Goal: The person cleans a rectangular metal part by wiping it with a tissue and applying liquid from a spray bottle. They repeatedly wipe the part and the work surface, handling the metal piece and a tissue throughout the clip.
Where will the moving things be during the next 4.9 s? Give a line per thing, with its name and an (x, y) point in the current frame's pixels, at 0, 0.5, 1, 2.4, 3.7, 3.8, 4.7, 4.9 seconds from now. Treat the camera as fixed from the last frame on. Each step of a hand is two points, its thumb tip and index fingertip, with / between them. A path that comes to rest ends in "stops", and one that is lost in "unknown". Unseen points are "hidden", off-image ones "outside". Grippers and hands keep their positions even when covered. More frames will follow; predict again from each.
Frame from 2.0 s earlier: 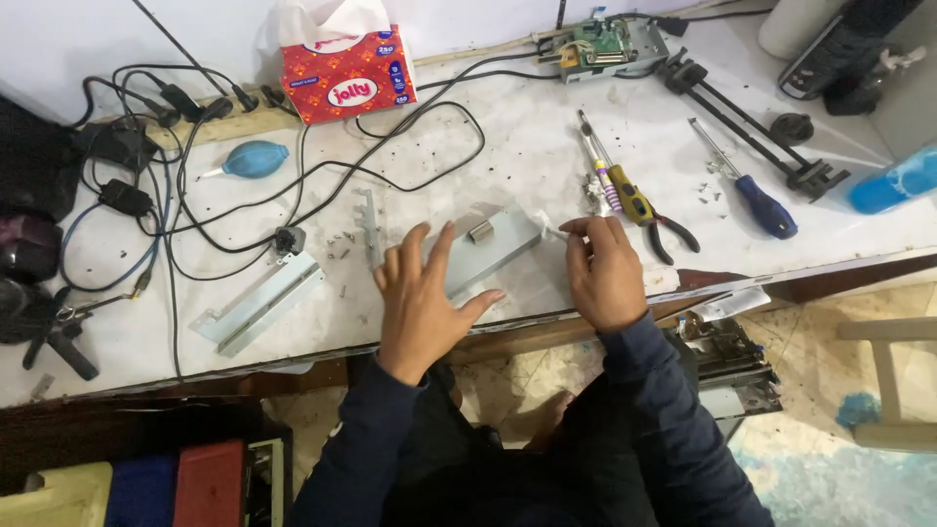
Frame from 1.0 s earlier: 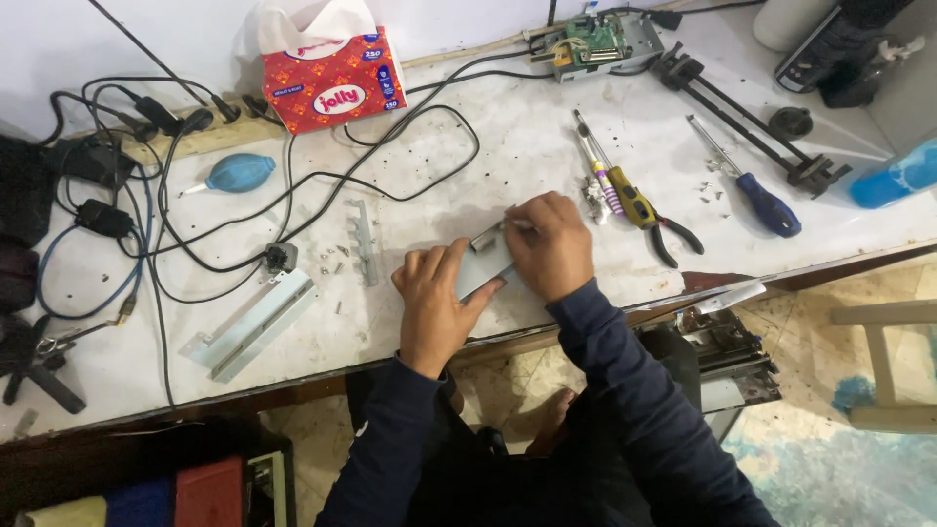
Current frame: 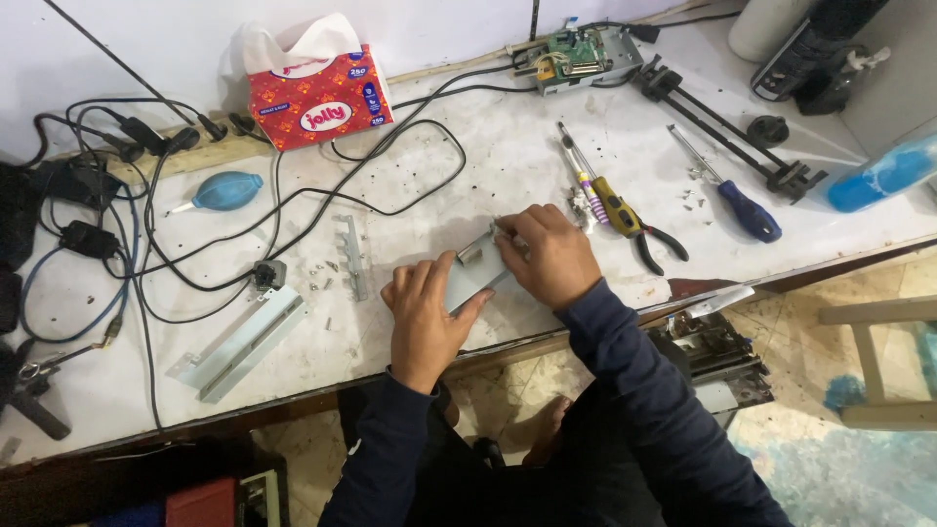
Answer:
wide gray metal plate with small roller: (473, 272) (474, 270) (473, 267) (465, 293) (458, 254) (448, 260) (456, 276) (464, 274)
small white tissue wad: (498, 230) (499, 230) (521, 236) (531, 265) hidden hidden hidden (485, 231)
left hand: (489, 296)/(454, 257) (488, 299)/(452, 259) (483, 298)/(445, 258) (465, 329)/(444, 273) (455, 310)/(434, 253) (449, 308)/(433, 253) (468, 311)/(440, 261) (471, 307)/(444, 261)
right hand: (500, 238)/(503, 227) (512, 239)/(509, 236) (535, 248)/(524, 231) (539, 269)/(535, 261) (456, 272)/(456, 270) (451, 276)/(454, 272) (480, 244)/(475, 234) (487, 238)/(486, 230)

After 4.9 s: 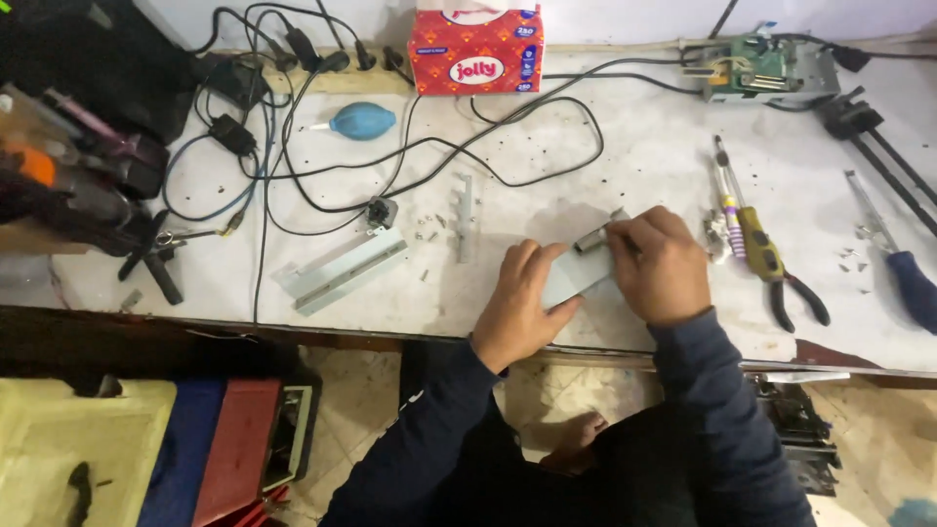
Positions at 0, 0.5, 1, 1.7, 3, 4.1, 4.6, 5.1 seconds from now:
wide gray metal plate with small roller: (583, 268) (581, 262) (582, 253) (591, 255) (597, 253) (612, 158) (792, 23) (753, 44)
small white tissue wad: (612, 230) (587, 270) (579, 253) (662, 253) hidden (696, 266) (682, 264) (672, 266)
left hand: (578, 303)/(568, 249) (580, 297)/(556, 234) (574, 302)/(558, 239) (581, 281)/(580, 250) (554, 257)/(570, 258) (577, 144)/(571, 168) outside/(754, 35) (738, 107)/(700, 34)
right hand: (612, 237)/(613, 229) (595, 277)/(594, 275) (579, 261)/(582, 259) (673, 267)/(681, 252) (562, 296)/(556, 291) (705, 283)/(704, 271) (700, 275)/(696, 264) (692, 274)/(686, 264)

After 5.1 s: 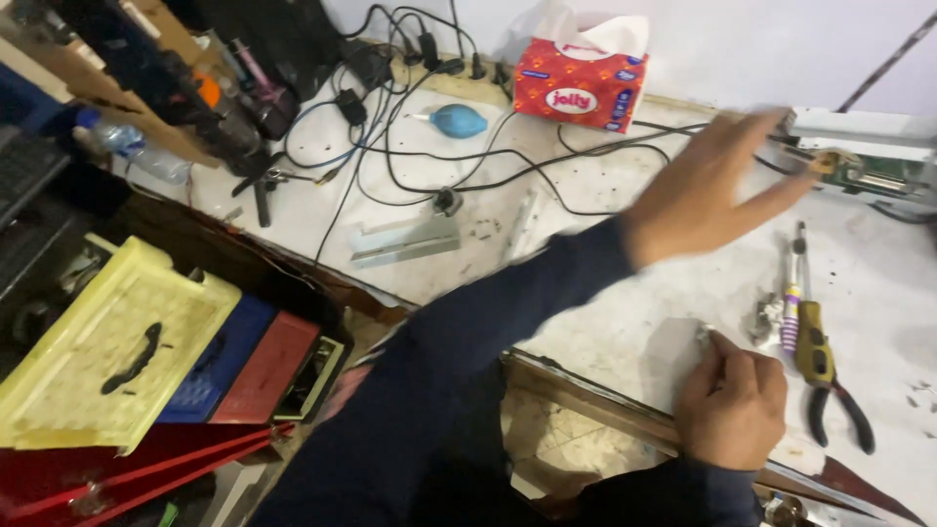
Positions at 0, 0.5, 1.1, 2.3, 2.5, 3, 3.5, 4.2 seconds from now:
narrow gray metal channel bracket: (406, 242) (407, 234) (523, 231) (645, 288) stops
small white tissue wad: (704, 332) (700, 334) (705, 333) (631, 306) (719, 279) (663, 277) (698, 263) (691, 345)
left hand: (804, 187)/(787, 111) (389, 238)/(390, 220) (500, 234)/(503, 239) (626, 331)/(621, 279) (626, 329)/(618, 280) (628, 327)/(620, 281) (619, 340)/(623, 283) (624, 348)/(623, 288)
right hand: (722, 347)/(719, 335) (714, 348)/(716, 330) (709, 350)/(721, 334) (640, 326)/(637, 318) (715, 290)/(722, 275) (665, 287)/(666, 286) (697, 281)/(703, 274) (701, 354)/(701, 352)

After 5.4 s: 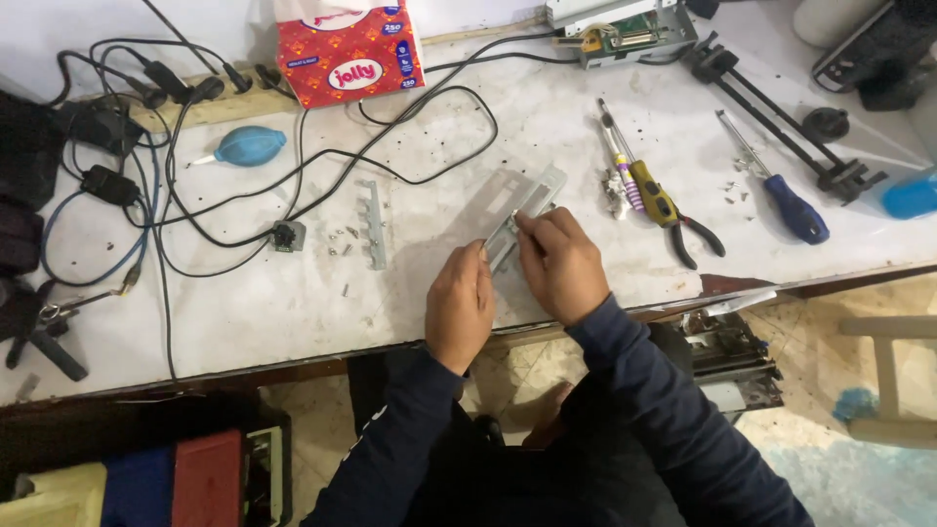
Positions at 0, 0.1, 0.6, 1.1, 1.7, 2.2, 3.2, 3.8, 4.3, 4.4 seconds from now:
small white tissue wad: (514, 218) (520, 215) (549, 201) (550, 180) (547, 185) (541, 175) (523, 203) (592, 203) (648, 252) (649, 247)
left hand: (483, 257)/(484, 246) (482, 258)/(483, 245) (468, 246)/(475, 234) (509, 277)/(497, 244) (510, 276)/(496, 245) (510, 277)/(494, 245) (513, 274)/(494, 245) (517, 256)/(483, 217) (517, 219)/(528, 218) (499, 219)/(520, 205)
right hand: (523, 235)/(519, 221) (516, 244)/(512, 231) (561, 218)/(558, 202) (559, 191)/(560, 190) (554, 196)/(556, 185) (551, 187)/(546, 172) (526, 215)/(522, 210) (588, 210)/(592, 200) (648, 262)/(645, 249) (648, 256)/(646, 244)

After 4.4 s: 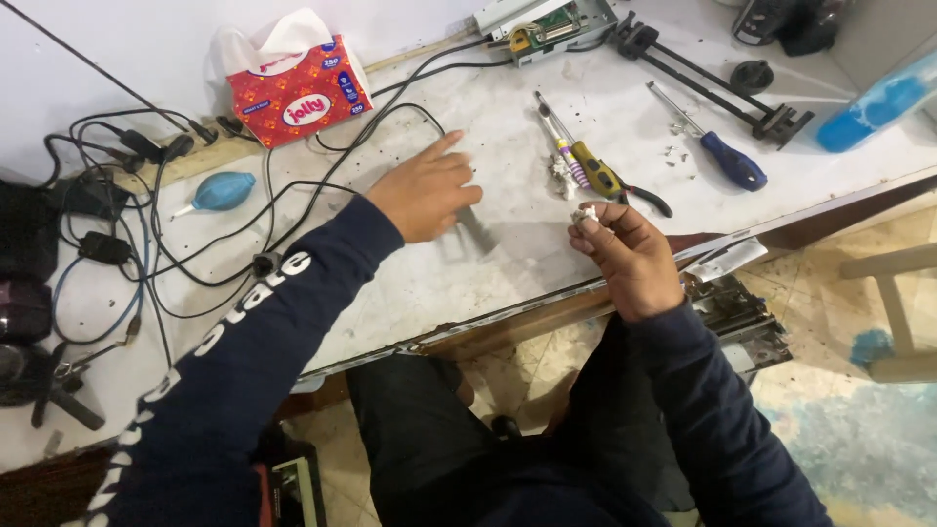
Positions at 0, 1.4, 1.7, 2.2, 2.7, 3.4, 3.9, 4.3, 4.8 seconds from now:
narrow gray metal channel bracket: (464, 215) (464, 228) (459, 230) (437, 225) (430, 221) (431, 225) (437, 226) stops
small white tissue wad: (586, 214) (473, 167) (463, 184) (436, 236) (428, 209) (541, 156) (456, 201) (456, 207) (447, 201)
left hand: (452, 214)/(467, 198) (473, 234)/(455, 235) (471, 234)/(453, 235) (420, 200)/(442, 214) (411, 200)/(437, 202) (412, 194)/(437, 218) (420, 204)/(440, 226) (427, 206)/(436, 233) (424, 208)/(433, 236)
right hand: (585, 222)/(584, 212) (473, 161)/(468, 155) (470, 189)/(465, 183) (444, 237)/(439, 236) (440, 208)/(439, 207) (553, 158)/(549, 150) (459, 210)/(461, 197) (458, 206)/(460, 201) (452, 210)/(446, 199)

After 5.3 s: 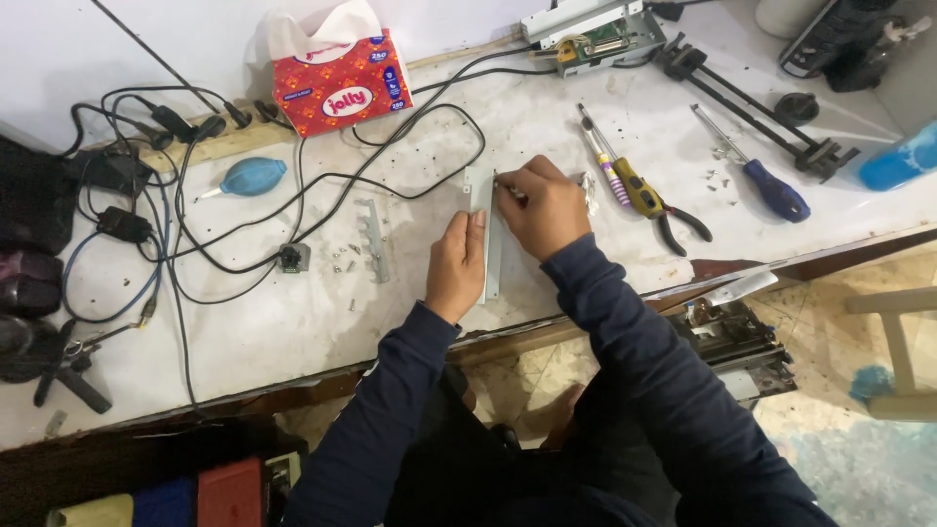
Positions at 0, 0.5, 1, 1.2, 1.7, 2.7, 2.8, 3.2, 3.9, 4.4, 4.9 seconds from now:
narrow gray metal channel bracket: (488, 236) (491, 235) (487, 235) (484, 235) (472, 228) (459, 224) (460, 224) (459, 223) (472, 228) (480, 231) (473, 222)
small white tissue wad: (502, 183) (530, 158) (496, 236) (491, 284) (530, 273) (487, 269) (495, 280) (493, 266) (485, 226) (500, 136) (507, 231)
left hand: (477, 217)/(479, 244) (481, 218)/(481, 245) (477, 217)/(479, 245) (474, 216)/(476, 244) (452, 213)/(467, 241) (440, 212)/(458, 240) (437, 212)/(456, 241) (439, 212)/(458, 241) (455, 214)/(467, 242) (463, 219)/(471, 245) (484, 221)/(479, 225)
right hand: (504, 184)/(501, 181) (537, 164)/(538, 154) (506, 242)/(501, 245) (499, 288)/(498, 298) (538, 280)/(531, 274) (499, 289)/(488, 282) (505, 296)/(499, 285) (494, 273)/(498, 262) (481, 224)/(489, 228) (497, 130)/(500, 137) (515, 230)/(513, 225)

